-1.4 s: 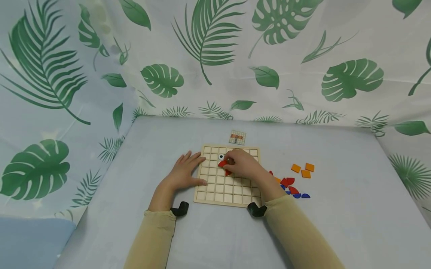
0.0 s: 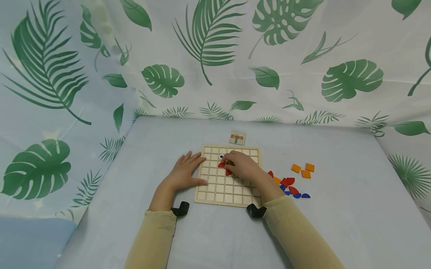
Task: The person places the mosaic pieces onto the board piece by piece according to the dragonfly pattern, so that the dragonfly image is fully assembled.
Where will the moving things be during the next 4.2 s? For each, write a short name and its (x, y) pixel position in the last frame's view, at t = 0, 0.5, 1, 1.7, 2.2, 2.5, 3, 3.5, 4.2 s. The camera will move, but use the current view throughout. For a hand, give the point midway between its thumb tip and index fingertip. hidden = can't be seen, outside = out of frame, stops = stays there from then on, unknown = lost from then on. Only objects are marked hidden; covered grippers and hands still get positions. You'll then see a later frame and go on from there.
right hand: (230, 165) (234, 162) (269, 163) (278, 183) (276, 185) (276, 185) (276, 187) stops

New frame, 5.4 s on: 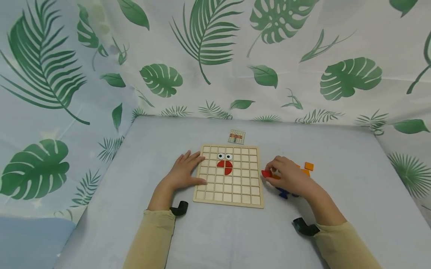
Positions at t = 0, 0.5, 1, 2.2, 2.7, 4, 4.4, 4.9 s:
red quarter-circle tile: (266, 174) (245, 163) (227, 166) (220, 169) stops
right hand: (273, 177) (253, 166) (234, 169) (228, 169) (225, 170) (308, 168) (317, 171) (315, 173)

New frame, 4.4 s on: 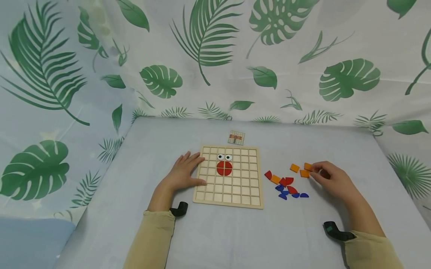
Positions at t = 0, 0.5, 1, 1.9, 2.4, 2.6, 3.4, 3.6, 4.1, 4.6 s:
orange square tile: (304, 173) (304, 174) (304, 175) (302, 172) (274, 165) (261, 160) (222, 160) (219, 162) (213, 162) (213, 163)
right hand: (317, 171) (315, 174) (312, 176) (311, 173) (282, 167) (269, 162) (230, 160) (226, 161) (220, 162) (220, 163)

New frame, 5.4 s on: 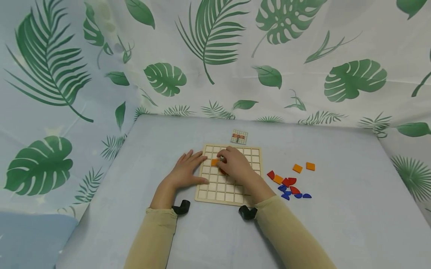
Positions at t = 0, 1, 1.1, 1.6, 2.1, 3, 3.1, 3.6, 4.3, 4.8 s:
orange square tile: (310, 167) hidden hidden (311, 166) (311, 166) (311, 166) (311, 166) (311, 166) (302, 161) (282, 163)
right hand: (224, 160) (302, 159) (309, 160) (315, 166) (318, 166) (318, 167) (318, 167) (317, 166) (309, 162) (288, 164)

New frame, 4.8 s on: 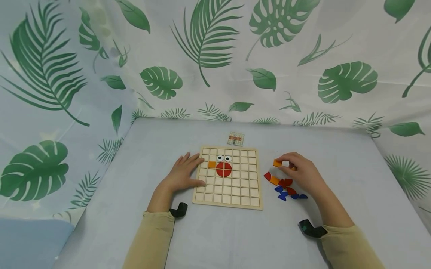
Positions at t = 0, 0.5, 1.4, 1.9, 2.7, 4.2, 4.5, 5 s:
orange square tile: (277, 164) (248, 166) (216, 168) (211, 171) stops
right hand: (284, 165) (255, 167) (222, 169) (218, 173) (218, 174) (289, 171) (297, 177) (294, 182)

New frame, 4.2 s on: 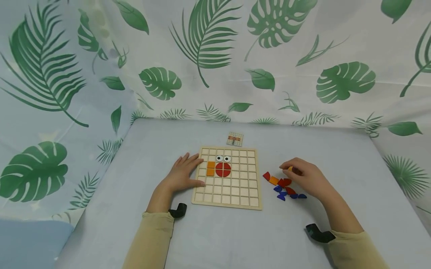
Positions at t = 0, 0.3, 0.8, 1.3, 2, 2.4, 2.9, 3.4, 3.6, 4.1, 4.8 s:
red quarter-circle tile: (288, 182) (288, 182) (288, 182) (290, 179) (289, 179) (288, 180) (288, 180) (287, 178) (286, 176) (267, 170) (228, 163)
right hand: (288, 171) (296, 177) (293, 181) (295, 180) (293, 180) (295, 180) (296, 180) (296, 179) (294, 177) (275, 171) (238, 162)

